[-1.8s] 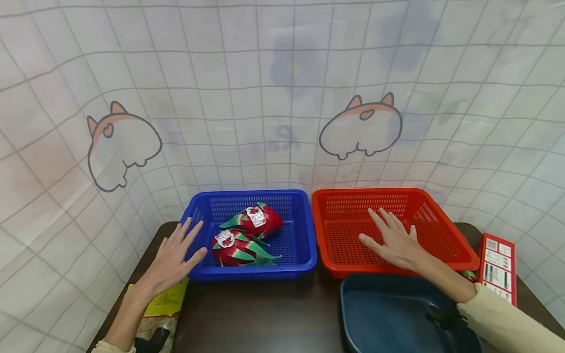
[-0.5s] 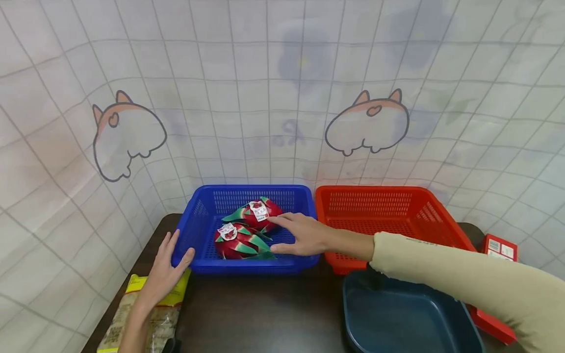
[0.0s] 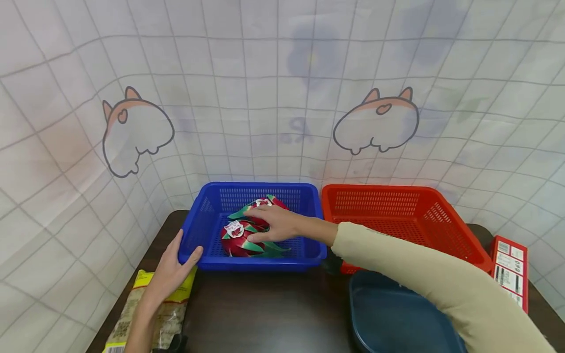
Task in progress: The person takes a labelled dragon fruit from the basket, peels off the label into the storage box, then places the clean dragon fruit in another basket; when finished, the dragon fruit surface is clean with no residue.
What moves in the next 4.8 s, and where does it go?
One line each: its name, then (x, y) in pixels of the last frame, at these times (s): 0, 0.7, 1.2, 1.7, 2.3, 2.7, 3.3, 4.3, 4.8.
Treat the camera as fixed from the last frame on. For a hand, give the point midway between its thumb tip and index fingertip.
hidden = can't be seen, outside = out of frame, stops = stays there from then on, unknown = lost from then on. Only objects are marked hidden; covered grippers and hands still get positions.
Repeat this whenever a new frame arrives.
right hand: (248, 224) (236, 217) (233, 218) (231, 220) (228, 226) (227, 228) (227, 229) (230, 228) (230, 222)

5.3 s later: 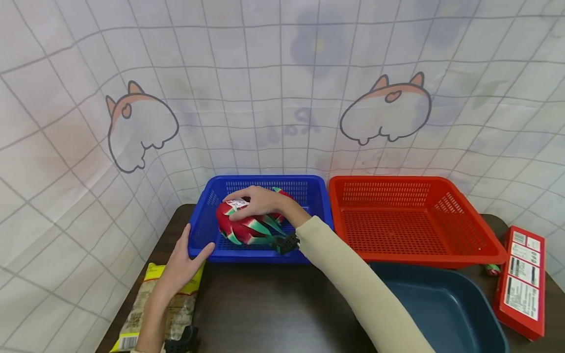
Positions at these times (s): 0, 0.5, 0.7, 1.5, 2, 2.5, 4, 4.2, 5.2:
red dragon fruit with green tips: (245, 222) (244, 215) (247, 221) (278, 319) (288, 340) (292, 333) stops
white and red sticker label: (237, 204) (239, 197) (241, 204) (274, 302) (284, 335) (285, 326) (287, 330) stops
right hand: (230, 209) (228, 203) (231, 209) (262, 309) (273, 341) (276, 328) (294, 322) (289, 320) (279, 314)

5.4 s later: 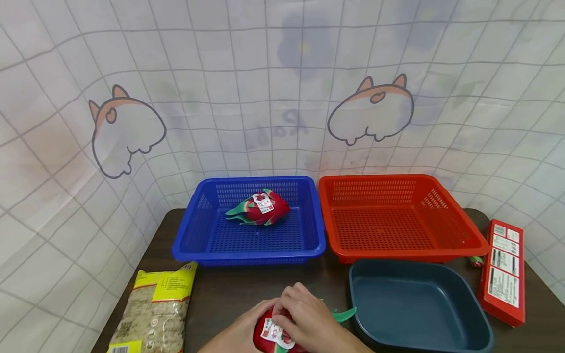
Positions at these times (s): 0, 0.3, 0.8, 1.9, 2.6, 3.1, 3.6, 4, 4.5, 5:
white and red sticker label: (277, 333) (277, 334) (278, 335) (328, 306) (375, 296) (367, 292) stops
right hand: (274, 313) (274, 314) (275, 315) (321, 290) (362, 285) (356, 284) (355, 287) (356, 287) (361, 291) (366, 292)

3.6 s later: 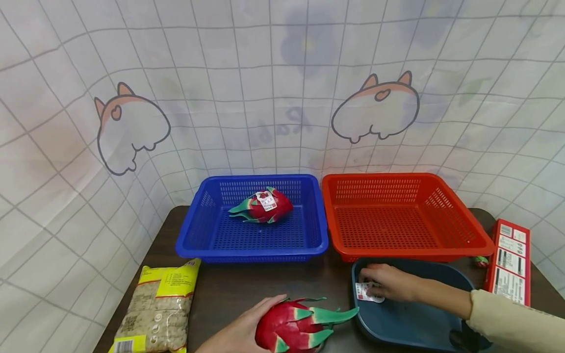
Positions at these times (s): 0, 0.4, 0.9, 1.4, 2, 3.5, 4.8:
right hand: (358, 286) (358, 286) (364, 290) (368, 291) (373, 289) (467, 233) (464, 232)

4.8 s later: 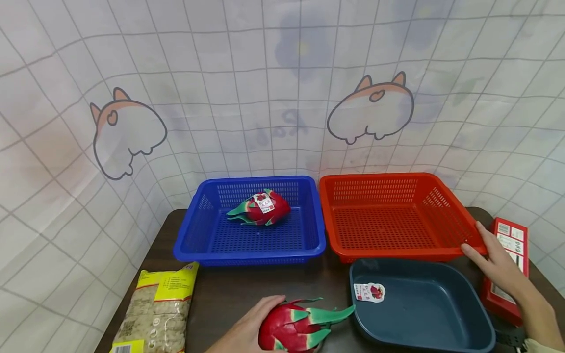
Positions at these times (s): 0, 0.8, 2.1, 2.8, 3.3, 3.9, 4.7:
red dragon fruit with green tips: (290, 329) (286, 332) (372, 225) (371, 200) (366, 204) (362, 208) (361, 207)
left hand: (286, 313) (283, 320) (363, 221) (369, 197) (364, 203) (359, 206) (360, 200)

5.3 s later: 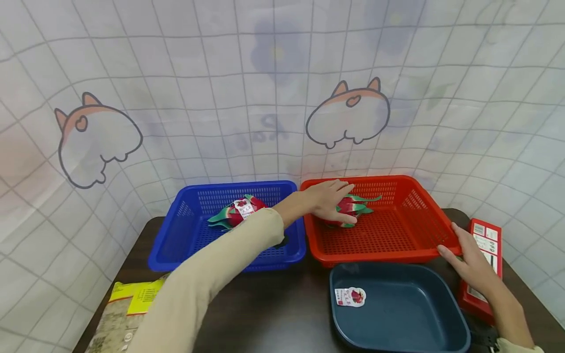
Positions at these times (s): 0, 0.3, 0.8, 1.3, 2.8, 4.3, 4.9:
left hand: (351, 203) (328, 218) (293, 237) (272, 253) (182, 234) (177, 240) unknown
right hand: (439, 234) (452, 228) (411, 219) (363, 231) (244, 200) (239, 205) (239, 206)

